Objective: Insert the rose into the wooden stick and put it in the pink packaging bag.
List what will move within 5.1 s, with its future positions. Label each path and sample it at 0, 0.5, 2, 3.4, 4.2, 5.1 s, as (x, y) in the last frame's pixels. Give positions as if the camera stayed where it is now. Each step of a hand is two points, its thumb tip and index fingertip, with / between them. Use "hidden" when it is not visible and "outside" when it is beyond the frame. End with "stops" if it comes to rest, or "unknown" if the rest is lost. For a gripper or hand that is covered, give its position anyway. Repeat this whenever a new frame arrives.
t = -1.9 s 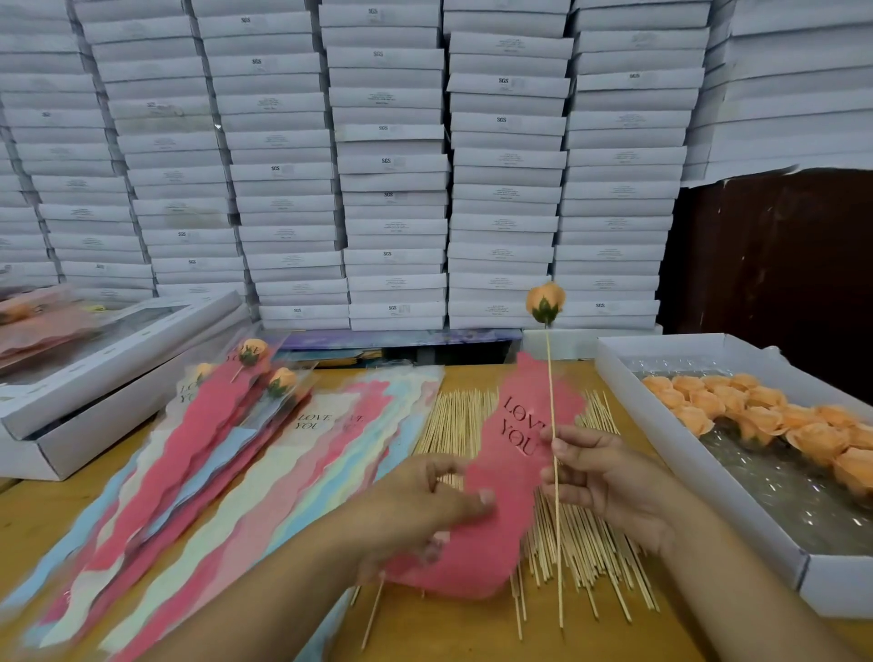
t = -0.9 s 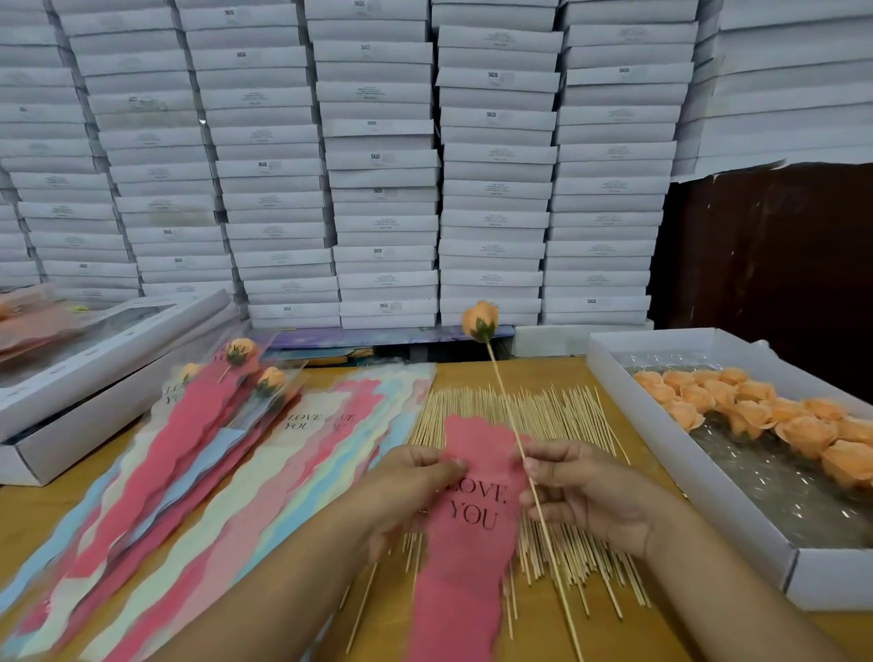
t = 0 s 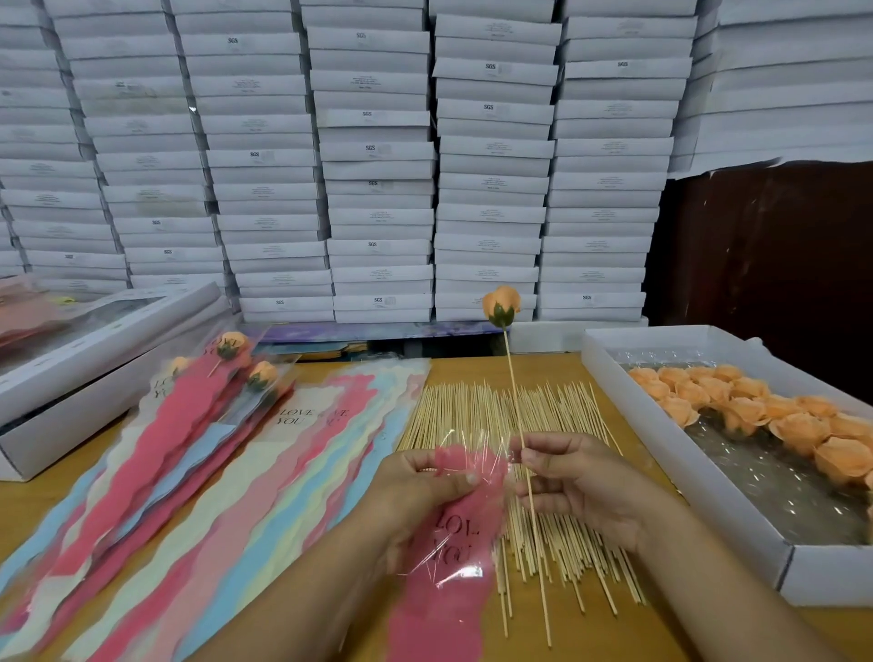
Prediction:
orange rose on a wooden stick: (501, 306) (598, 207) (522, 257) (526, 357) (491, 398) (480, 453)
pink LOVE YOU packaging bag: (443, 594) (435, 600) (462, 601) (473, 595) (464, 573) (481, 555)
left hand: (485, 491)/(471, 471) (495, 505)/(471, 468) (487, 482)/(486, 473) (498, 493)/(499, 487) (492, 491)/(494, 485) (490, 493)/(496, 497)
right hand: (517, 464)/(501, 452) (555, 358)/(547, 347) (485, 398)/(482, 394) (520, 391)/(498, 386) (510, 424)/(484, 429) (498, 445)/(479, 427)

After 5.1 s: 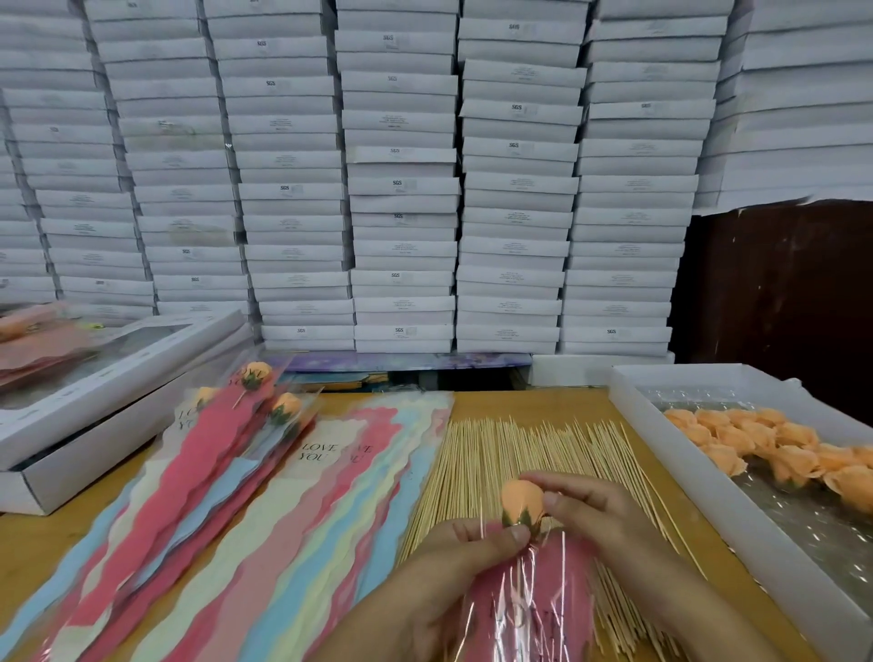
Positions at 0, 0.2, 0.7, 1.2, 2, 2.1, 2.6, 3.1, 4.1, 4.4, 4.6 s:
orange rose on a wooden stick: (522, 504) (517, 516) (507, 532) (501, 562) (489, 537) (488, 538) (554, 462) (570, 435) (588, 392) (505, 307) (437, 301)
pink LOVE YOU packaging bag: (528, 621) (523, 618) (510, 617) (500, 624) (497, 629) (495, 632) (530, 601) (538, 562) (537, 524) (484, 467) (437, 450)
left hand: (536, 550)/(540, 553) (524, 530)/(531, 547) (489, 497)/(520, 532) (478, 499)/(513, 519) (443, 464)/(476, 465) (444, 462)/(473, 460) (543, 569)/(546, 568) (551, 581)/(552, 578) (546, 583)/(556, 573) (500, 506)/(507, 506) (451, 448)/(467, 450)
right hand: (542, 497)/(520, 475) (528, 501)/(513, 487) (515, 528)/(512, 481) (532, 505)/(505, 475) (495, 570)/(496, 488) (490, 578)/(491, 502) (546, 485)/(554, 460) (545, 495)/(544, 500) (541, 485)/(529, 496) (567, 460)/(525, 483) (561, 466)/(523, 486)

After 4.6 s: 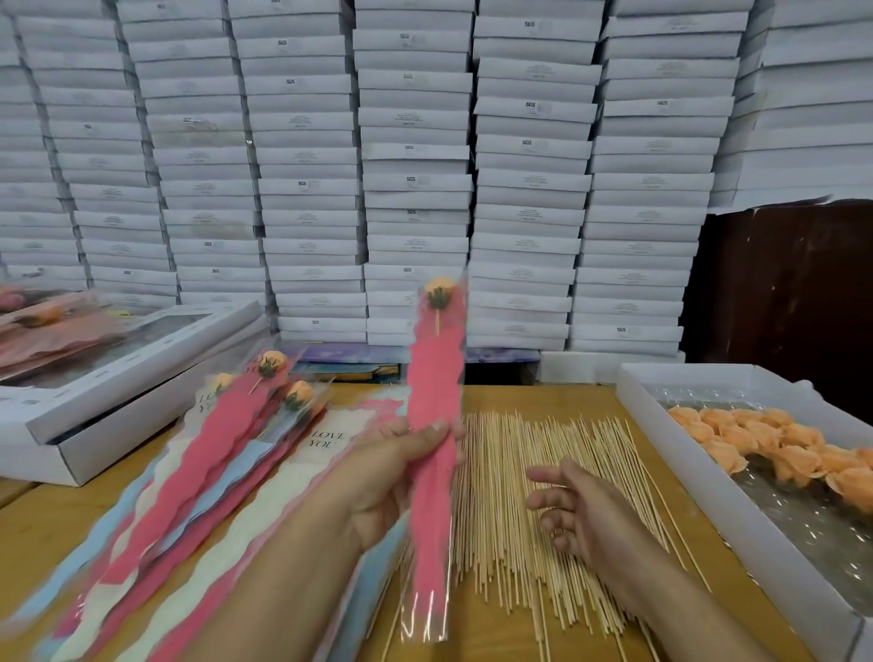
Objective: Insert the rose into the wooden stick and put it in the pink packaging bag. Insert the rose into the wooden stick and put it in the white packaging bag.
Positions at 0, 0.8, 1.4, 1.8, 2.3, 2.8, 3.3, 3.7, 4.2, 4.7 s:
orange rose on a wooden stick: (439, 293) (204, 364) (199, 384) stops
pink LOVE YOU packaging bag: (434, 430) (158, 465) (135, 479) stops
orange rose head: (727, 457) (727, 457) (727, 457) (727, 457) (727, 457) (727, 457) (716, 450) (704, 410) (557, 480) (533, 465)
left hand: (452, 433)/(467, 436) (169, 469)/(148, 447) (279, 435)/(280, 421) (531, 505)/(519, 492) (534, 500)/(520, 477) (535, 498)/(520, 478) (533, 497)/(522, 482) (530, 495)/(523, 486) (563, 498)/(562, 487) (548, 481)/(534, 477)
right hand: (559, 457)/(523, 475) (545, 466)/(517, 477) (546, 466)/(523, 471) (553, 470)/(532, 469) (598, 435)/(584, 416) (744, 456)/(722, 435) (716, 461)/(723, 465) (719, 410)/(710, 409) (560, 484)/(564, 473) (564, 508)/(582, 510)

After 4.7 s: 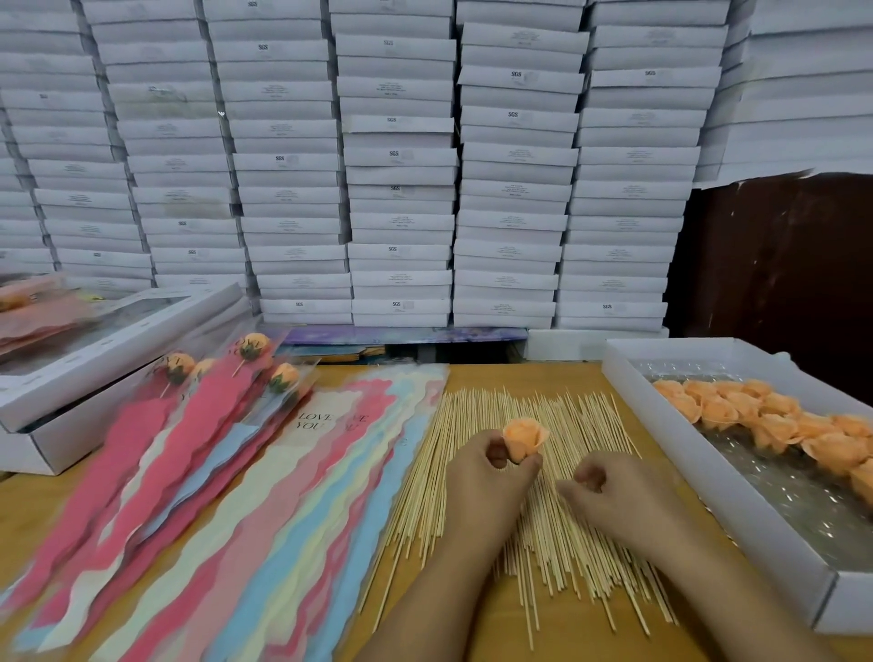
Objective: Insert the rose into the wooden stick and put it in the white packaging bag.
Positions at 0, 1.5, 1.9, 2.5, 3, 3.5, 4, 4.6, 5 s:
orange rose head: (522, 438) (425, 408) (417, 404) (417, 406) (422, 406) (422, 407) (423, 408) (498, 315) (544, 321)
thin wooden stick: hidden (583, 457) (573, 461) (573, 466) (573, 468) (571, 471) (568, 479) (600, 462) (584, 472)
left hand: (537, 454)/(523, 451) (450, 410)/(452, 413) (440, 408)/(442, 410) (440, 409)/(442, 411) (444, 409)/(446, 414) (442, 411)/(443, 414) (442, 413)/(443, 416) (443, 370)/(451, 372) (296, 461)/(281, 475)
right hand: (552, 480)/(570, 482) (590, 459)/(580, 453) (585, 466)/(574, 458) (583, 468)/(573, 461) (566, 476)/(567, 471) (572, 466)/(571, 494) (569, 469)/(556, 489) (583, 453)/(557, 445) (575, 466)/(554, 450)

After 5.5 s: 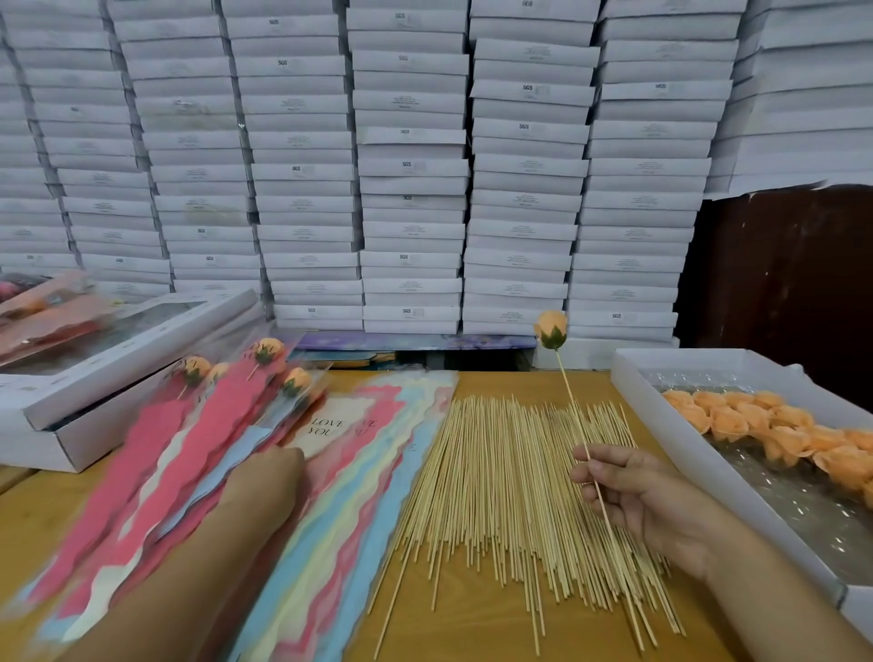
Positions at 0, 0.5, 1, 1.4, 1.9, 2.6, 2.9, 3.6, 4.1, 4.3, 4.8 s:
orange rose head: (551, 329) (556, 329) (557, 326) (556, 324) (511, 337) (483, 354) (517, 336) (534, 318) (640, 118) (590, 124) (547, 237)
thin wooden stick: (595, 478) (598, 477) (598, 478) (592, 477) (583, 492) (566, 504) (574, 495) (575, 489) (589, 304) (560, 304) (522, 407)
white LOVE YOU packaging bag: (311, 444) (346, 529) (350, 518) (362, 515) (526, 554) (517, 574) (521, 587) (486, 599) (485, 603) (488, 604) (496, 602)
left hand: (276, 467)/(288, 473) (399, 473)/(359, 494) (384, 491)/(348, 453) (392, 459)/(382, 458) (513, 515)/(512, 493) (503, 480)/(508, 500) (500, 494)/(507, 516) (519, 498)/(498, 473) (522, 509)/(502, 476) (525, 507)/(506, 477) (520, 493)/(507, 485)
right hand: (585, 475)/(565, 457) (588, 470)/(566, 453) (587, 471)/(567, 454) (584, 474)/(563, 455) (569, 496)/(553, 477) (560, 515)/(542, 503) (563, 495)/(544, 481) (565, 484)/(545, 470) (581, 309)/(573, 297) (552, 318)/(546, 309) (517, 391)/(510, 384)

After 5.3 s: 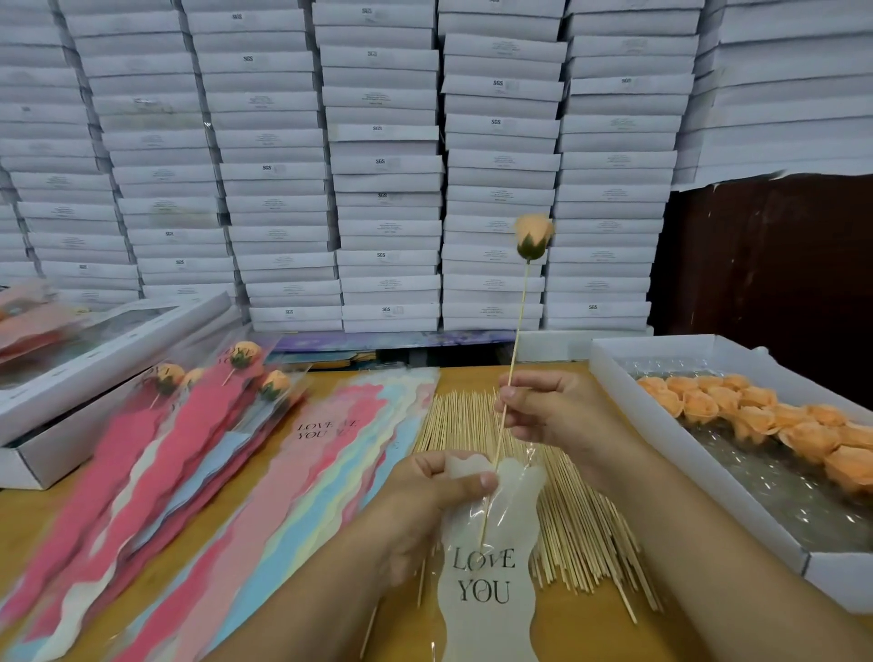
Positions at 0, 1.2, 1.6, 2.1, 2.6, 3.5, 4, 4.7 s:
orange rose head: (533, 236) (550, 185) (524, 249) (528, 272) (484, 326) (497, 385) (495, 402) (495, 441)
thin wooden stick: (506, 403) (533, 360) (503, 417) (505, 429) (481, 497) (481, 552) (475, 568) (470, 599)
white LOVE YOU packaging bag: (487, 596) (468, 596) (495, 602) (490, 614) (487, 598) (485, 616) (483, 615) (479, 627)
left hand: (500, 488)/(486, 468) (487, 496)/(474, 470) (498, 485)/(480, 464) (503, 512)/(482, 483) (486, 488)/(479, 474) (495, 504)/(480, 490) stops
right hand: (499, 393)/(494, 384) (526, 359)/(520, 353) (498, 401)/(492, 396) (513, 357)/(506, 334) (500, 405)/(472, 409) (516, 413)/(482, 415) (518, 426)/(488, 443) (496, 430)/(490, 410)

